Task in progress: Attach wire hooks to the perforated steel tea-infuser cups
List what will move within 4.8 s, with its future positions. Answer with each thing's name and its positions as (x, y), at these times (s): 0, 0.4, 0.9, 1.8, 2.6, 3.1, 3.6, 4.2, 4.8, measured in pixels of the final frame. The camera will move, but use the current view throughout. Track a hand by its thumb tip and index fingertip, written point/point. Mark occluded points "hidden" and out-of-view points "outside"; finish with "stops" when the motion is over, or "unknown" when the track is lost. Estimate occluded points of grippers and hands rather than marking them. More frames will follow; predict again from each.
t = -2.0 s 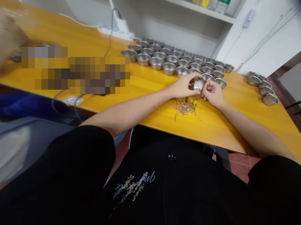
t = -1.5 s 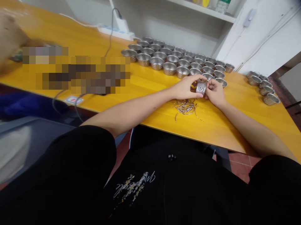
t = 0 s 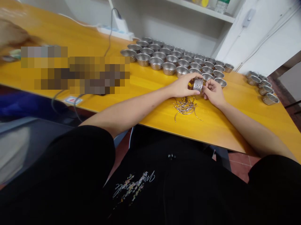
right hand: (199, 85)/(206, 88) (199, 85)/(206, 87) (197, 88)/(204, 87) (197, 97)/(196, 90) (199, 87)/(206, 85) (200, 85)/(204, 84) (201, 84)/(205, 84) (201, 85)/(205, 84) (197, 94)/(201, 92)

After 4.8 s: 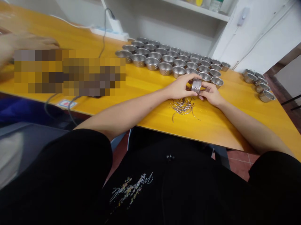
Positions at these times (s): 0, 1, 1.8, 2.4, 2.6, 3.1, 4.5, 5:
right hand: (194, 93)/(198, 91) (198, 84)/(204, 84) (194, 95)/(196, 92) (198, 86)/(203, 84) (197, 85)/(203, 85) (196, 88)/(197, 87) (198, 91)/(201, 91) (203, 91)/(203, 93)

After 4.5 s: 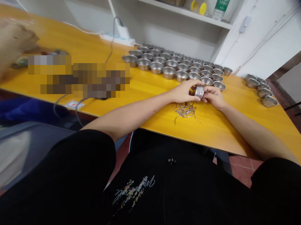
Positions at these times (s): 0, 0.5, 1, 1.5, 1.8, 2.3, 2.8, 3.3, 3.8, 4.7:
right hand: (200, 95)/(203, 95) (205, 95)/(205, 96) (199, 89)/(204, 88) (198, 90)/(202, 88) (198, 92)/(201, 89) (195, 97)/(197, 95) stops

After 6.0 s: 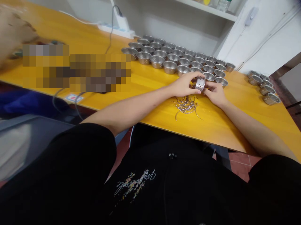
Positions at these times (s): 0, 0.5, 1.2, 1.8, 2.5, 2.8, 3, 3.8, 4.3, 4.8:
right hand: (197, 90)/(199, 89) (197, 94)/(199, 91) (199, 94)/(201, 92) (202, 92)/(205, 90) (199, 87)/(203, 86) (198, 90)/(200, 87) (197, 91)/(200, 91) (203, 88)/(206, 93) (201, 86)/(207, 84) (198, 93)/(200, 91)

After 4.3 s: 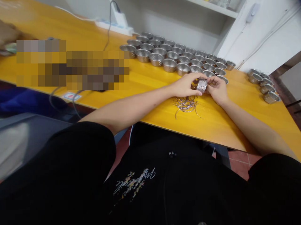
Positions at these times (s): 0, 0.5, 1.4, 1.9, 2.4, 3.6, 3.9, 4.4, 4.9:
right hand: (201, 84)/(207, 83) (198, 92)/(200, 90) (200, 86)/(206, 86) (200, 94)/(202, 91) (201, 91)/(205, 89) (198, 91)/(199, 88) (201, 91)/(203, 91) (200, 86)/(208, 83) (197, 91)/(201, 89)

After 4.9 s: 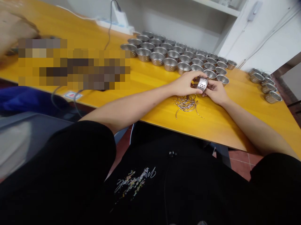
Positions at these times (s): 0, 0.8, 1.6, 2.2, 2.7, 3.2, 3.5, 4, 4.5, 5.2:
perforated steel tea-infuser cup: (202, 85) (204, 85) (202, 83) (202, 84) (202, 82) (204, 85) (202, 84) (204, 85) (200, 79) (203, 86)
left hand: (199, 93)/(208, 79) (200, 93)/(209, 80) (198, 92)/(208, 77) (198, 92)/(207, 78) (198, 91)/(207, 76) (200, 93)/(210, 78) (198, 93)/(208, 78) (199, 93)/(209, 79) (199, 88)/(205, 73) (199, 93)/(208, 79)
right hand: (197, 90)/(201, 89) (201, 92)/(204, 93) (201, 84)/(203, 85) (200, 91)/(201, 92) (201, 88)/(205, 89) (201, 82)/(206, 82) (198, 87)/(201, 84) (202, 91)/(203, 90) (202, 84)/(205, 85) (201, 84)/(205, 87)

